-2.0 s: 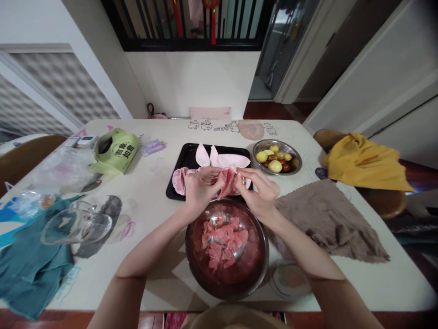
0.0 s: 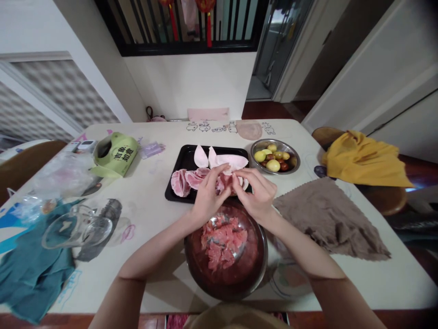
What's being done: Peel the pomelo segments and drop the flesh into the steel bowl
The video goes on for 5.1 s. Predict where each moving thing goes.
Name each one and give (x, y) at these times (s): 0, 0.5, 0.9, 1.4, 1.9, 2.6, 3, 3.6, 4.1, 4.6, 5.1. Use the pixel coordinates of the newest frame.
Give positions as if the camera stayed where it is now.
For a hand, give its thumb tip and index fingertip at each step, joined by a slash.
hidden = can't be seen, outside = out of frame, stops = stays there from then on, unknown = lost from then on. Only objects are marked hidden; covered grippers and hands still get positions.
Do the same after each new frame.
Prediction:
pink pomelo segment: (224, 182) (227, 180) (225, 185) (223, 191) (214, 170) (216, 163) (215, 163) (213, 168) (215, 166) (214, 174) (210, 180)
left hand: (230, 183)/(230, 169) (228, 180)/(234, 171) (225, 183)/(229, 180) (223, 197)/(227, 184) (209, 161)/(212, 159) (210, 159)/(213, 157) (209, 161)/(210, 154) (211, 167)/(211, 159) (214, 170)/(218, 159) (214, 177)/(214, 166) (206, 183)/(212, 174)
right hand: (237, 177)/(233, 176) (236, 180)/(229, 174) (231, 186)/(226, 181) (232, 188)/(228, 187) (223, 163)/(220, 165) (218, 172)/(214, 169) (221, 169)/(218, 171) (227, 168)/(219, 167) (223, 168)/(218, 165) (221, 179)/(213, 173) (224, 186)/(215, 186)

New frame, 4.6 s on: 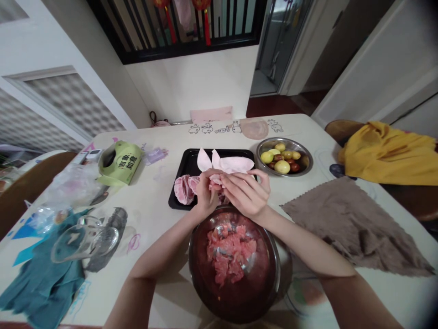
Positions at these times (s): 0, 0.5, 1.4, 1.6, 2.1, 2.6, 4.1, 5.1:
pink pomelo segment: (216, 183) (211, 190) (212, 187) (212, 189) (217, 194) (220, 189) (223, 198) (227, 189)
left hand: (215, 187)/(217, 173) (207, 194)/(214, 183) unknown
right hand: (224, 188)/(215, 182) (227, 197)/(216, 198) (221, 190)/(218, 183) (221, 193)/(216, 186) (224, 204)/(220, 192) (221, 185)/(223, 187) (228, 193)/(228, 201) (234, 180)/(225, 177)

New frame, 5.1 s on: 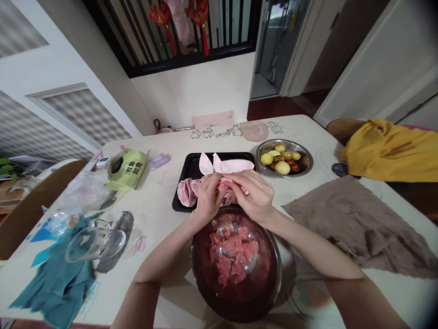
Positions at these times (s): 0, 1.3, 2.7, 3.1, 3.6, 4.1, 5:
pink pomelo segment: (226, 190) (216, 196) (213, 198) (213, 196) (203, 190) (184, 179) (214, 184)
left hand: (229, 185)/(228, 177) (219, 202)/(221, 188) (206, 182)/(216, 192) (206, 182)/(217, 193) (197, 183)/(209, 190) (170, 160)/(187, 169) unknown
right hand: (231, 181)/(223, 178) (229, 197)/(222, 187) (224, 217)/(213, 213) (230, 224)/(214, 213) (228, 222)/(214, 210) (219, 209)/(209, 206) (236, 179)/(224, 179)

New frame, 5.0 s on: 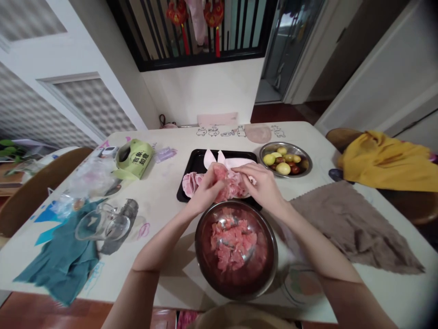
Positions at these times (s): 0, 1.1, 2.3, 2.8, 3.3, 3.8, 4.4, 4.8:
right hand: (242, 173)/(231, 172) (239, 181)/(242, 169) (248, 199)/(252, 198) (255, 196)/(256, 197) (253, 199)/(252, 198) (252, 198)/(251, 198) (246, 205)/(249, 205) (242, 180)/(242, 182)

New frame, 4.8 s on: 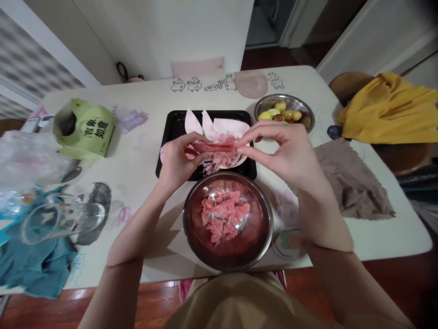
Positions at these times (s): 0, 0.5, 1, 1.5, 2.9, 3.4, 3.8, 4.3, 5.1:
left hand: (210, 152)/(211, 144) (212, 148)/(213, 140) (213, 149)/(218, 142) (213, 148)/(220, 142) (215, 150)/(217, 147) (213, 149)/(214, 143) (211, 148)/(216, 145) (205, 145)/(214, 139) (208, 148)/(219, 142)
right hand: (237, 148)/(236, 151) (222, 150)/(215, 150) (221, 149)/(214, 151) (219, 154)/(214, 154) (221, 149)/(219, 149) (226, 145)/(227, 150) (222, 146)/(219, 147) (221, 146)/(220, 149) (221, 143)/(220, 142)

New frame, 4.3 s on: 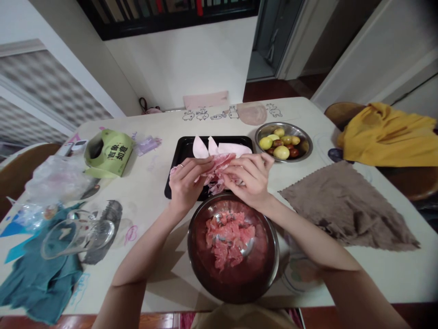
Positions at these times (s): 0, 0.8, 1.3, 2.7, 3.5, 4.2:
pink pomelo segment: (217, 164) (217, 165) (208, 159) (219, 175) stops
left hand: (210, 169)/(218, 165) (213, 172)/(222, 168) (211, 165)/(205, 158) (225, 181)/(221, 171) (222, 181)/(220, 173) (219, 177)/(217, 170)
right hand: (224, 170)/(223, 173) (225, 168)/(224, 167) (240, 158)/(234, 160) (224, 169)/(223, 171) (225, 171)/(226, 174) (232, 165)/(223, 166)

